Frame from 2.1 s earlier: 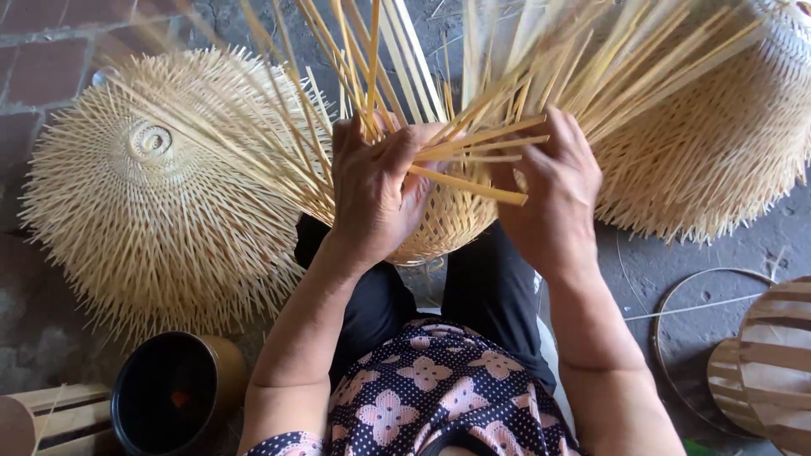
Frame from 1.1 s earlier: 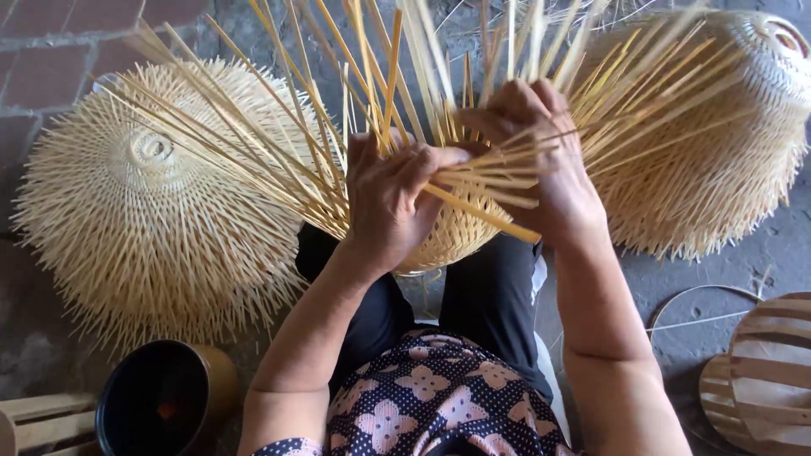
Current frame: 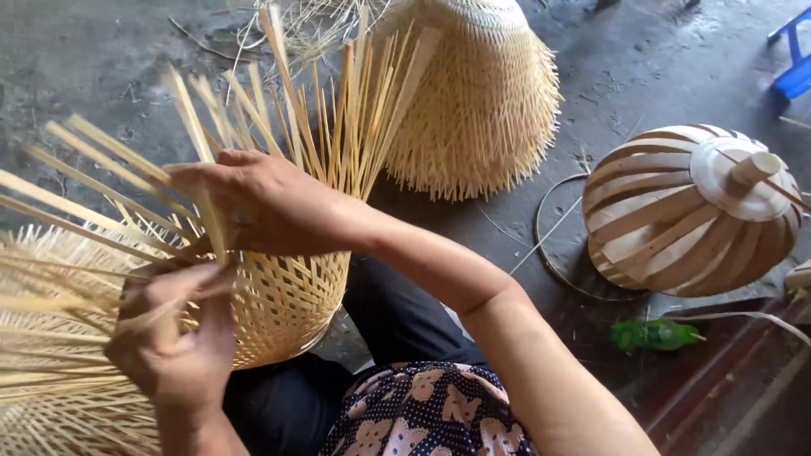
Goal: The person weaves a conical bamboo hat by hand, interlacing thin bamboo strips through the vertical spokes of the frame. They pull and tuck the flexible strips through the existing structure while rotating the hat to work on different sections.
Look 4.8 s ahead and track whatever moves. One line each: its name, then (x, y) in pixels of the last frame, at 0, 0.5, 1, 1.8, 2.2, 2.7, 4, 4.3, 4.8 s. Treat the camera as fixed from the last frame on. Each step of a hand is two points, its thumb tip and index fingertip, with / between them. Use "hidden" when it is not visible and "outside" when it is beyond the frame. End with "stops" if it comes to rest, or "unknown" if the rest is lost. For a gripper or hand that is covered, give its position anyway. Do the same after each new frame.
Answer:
partly woven bamboo hat with long loose strips: (260, 285) (236, 292) (256, 282) (254, 279) (254, 281) (239, 295) (229, 291) (208, 280) (253, 255)
left hand: (209, 267)/(204, 273) (198, 255)/(161, 246) (219, 250)/(196, 246) (204, 256)/(186, 256) (212, 260)/(202, 266) (188, 270)/(132, 257) (114, 322)/(27, 339) (101, 326)/(85, 338) (182, 272)/(176, 270)
right hand: (196, 244)/(171, 192) (191, 245)/(186, 240) (225, 226)/(217, 214) (215, 223)/(221, 205) (183, 242)/(147, 204) (190, 231)/(184, 230) (173, 223)/(175, 219) (204, 152)/(201, 140) (243, 175)/(259, 167)

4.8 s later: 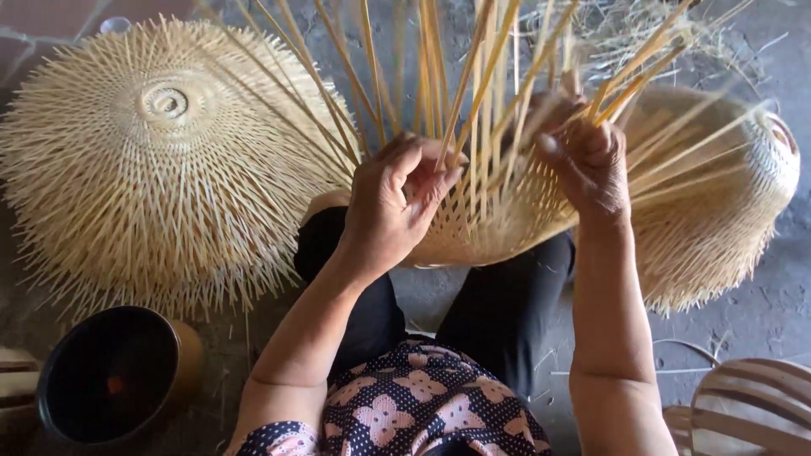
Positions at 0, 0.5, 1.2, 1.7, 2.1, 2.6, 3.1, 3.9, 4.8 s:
partly woven bamboo hat with long loose strips: (494, 203) (500, 215) (480, 214) (494, 213) (489, 219) (481, 220) (486, 220) (478, 214) (474, 219)
left hand: (456, 174)/(451, 169) (465, 198)/(459, 192) (462, 206)/(447, 141) (464, 206)/(452, 181) (480, 211)/(474, 198) (486, 209)/(488, 208) (481, 209)/(468, 202) (474, 204)/(457, 191) (473, 200)/(451, 191)
right hand: (539, 143)/(546, 145) (556, 166)/(561, 158) (527, 139)/(534, 133) (525, 137)/(531, 138) (507, 155)/(512, 108) (486, 180)/(501, 157) (488, 162)/(521, 141) (494, 173)/(507, 153) (483, 181)/(500, 166)

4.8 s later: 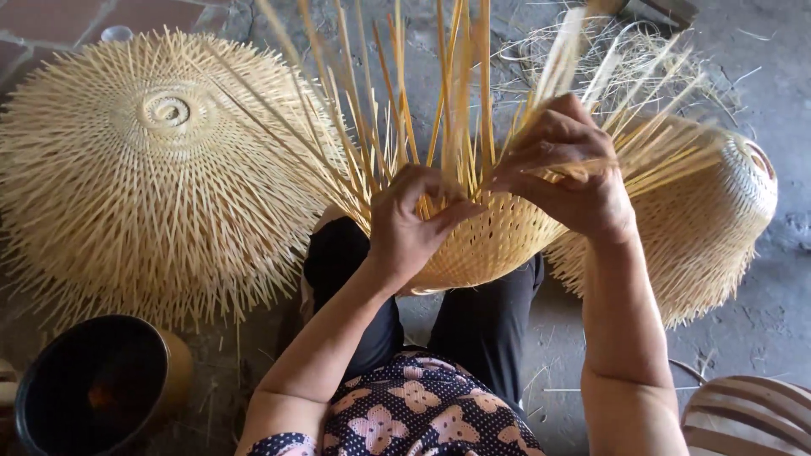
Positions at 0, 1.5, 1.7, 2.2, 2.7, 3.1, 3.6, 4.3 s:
partly woven bamboo hat with long loose strips: (479, 225) (477, 226) (470, 229) (475, 225) (469, 227) (458, 220) (490, 219) (487, 229)
left hand: (477, 207)/(456, 198) (464, 212)/(455, 211) (469, 206)/(451, 194) (458, 214)/(447, 216) (463, 203)/(448, 189) (404, 197)/(382, 172) (458, 224)/(446, 219) (472, 204)/(463, 178)
right hand: (488, 189)/(505, 174) (461, 191)/(471, 164) (475, 196)/(486, 182) (460, 182)/(473, 152) (465, 192)/(476, 175) (468, 162)/(481, 153) (581, 150)/(581, 121) (514, 141)/(525, 149)

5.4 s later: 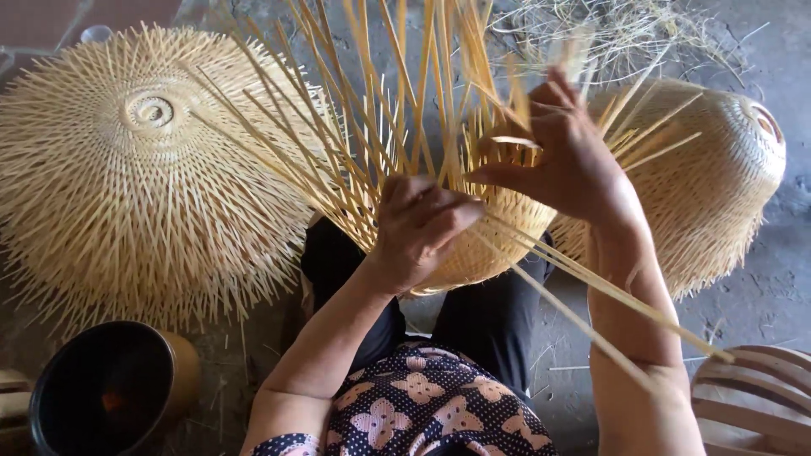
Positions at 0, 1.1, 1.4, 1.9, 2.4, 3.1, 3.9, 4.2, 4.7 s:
partly woven bamboo hat with long loose strips: (479, 218) (461, 213) (463, 215) (464, 219) (469, 222) (469, 222) (453, 230) (463, 225) (466, 222)
left hand: (479, 213)/(475, 214) (427, 193)/(420, 147) (439, 197)/(433, 183) (446, 218)/(438, 195) (450, 210)/(445, 212) (448, 213)/(445, 212) (458, 217)/(439, 204) (455, 217)/(442, 206) (456, 211)/(451, 206)
right hand: (477, 180)/(485, 148) (494, 135)/(503, 128) (494, 136)/(501, 123) (487, 135)/(500, 135) (469, 154)/(495, 122) (456, 188)/(441, 165) (473, 213)/(474, 197) (467, 147)/(479, 127) (459, 156)/(481, 149)

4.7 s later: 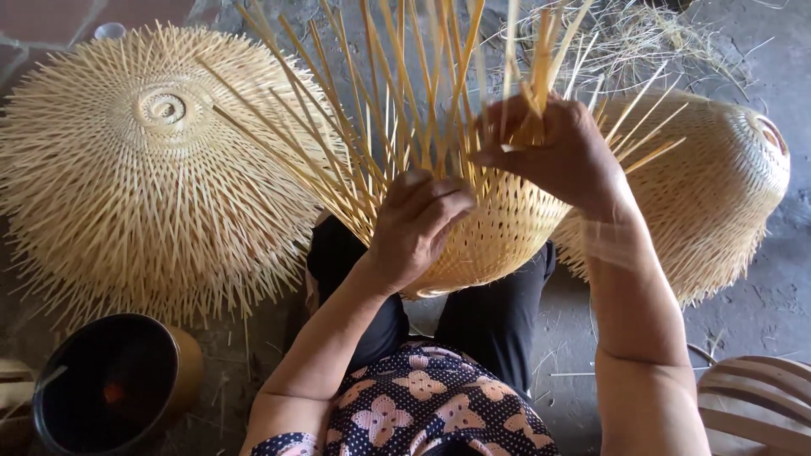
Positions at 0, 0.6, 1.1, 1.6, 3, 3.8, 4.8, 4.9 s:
partly woven bamboo hat with long loose strips: (479, 222) (464, 225) (469, 220) (472, 206) (478, 219) (484, 214) (491, 219) (477, 216)
left hand: (469, 210)/(465, 205) (468, 197)/(457, 181) (455, 204)/(450, 198) (453, 177)/(450, 144) (472, 155)/(475, 105) (493, 171)/(490, 164) (487, 169)/(495, 144) (484, 163)/(486, 122)
right hand: (475, 154)/(497, 148) (483, 191)/(490, 174) (483, 144)/(488, 133) (478, 148)/(495, 128) (479, 173)/(499, 159) (493, 157)/(515, 112) (500, 165)/(524, 153) (494, 169)/(515, 145)

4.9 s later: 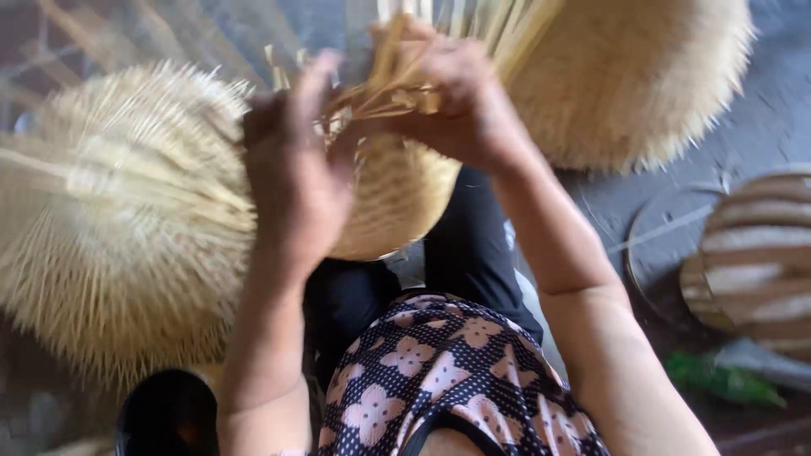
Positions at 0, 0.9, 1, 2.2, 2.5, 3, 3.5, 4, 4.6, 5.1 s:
partly woven bamboo hat with long loose strips: (380, 184) (396, 183) (398, 185) (404, 179) (407, 178) (401, 185) (403, 184) (397, 190) (409, 186) (411, 182)
left hand: (367, 123)/(336, 81) (402, 131)/(390, 134) (394, 125)/(386, 119) (415, 115)/(401, 96) (428, 127)/(416, 107) (425, 131)/(405, 86) (403, 124)/(397, 81) (417, 129)/(417, 136) (418, 132)/(413, 95) (422, 126)/(414, 97)
right hand: (374, 126)/(380, 91) (410, 110)/(422, 93) (410, 113)/(419, 97) (414, 124)/(426, 110) (435, 112)/(437, 92) (417, 129)/(443, 116) (410, 118)/(429, 106) (418, 113)/(429, 103) (436, 116)/(444, 101) (438, 117)/(452, 106)

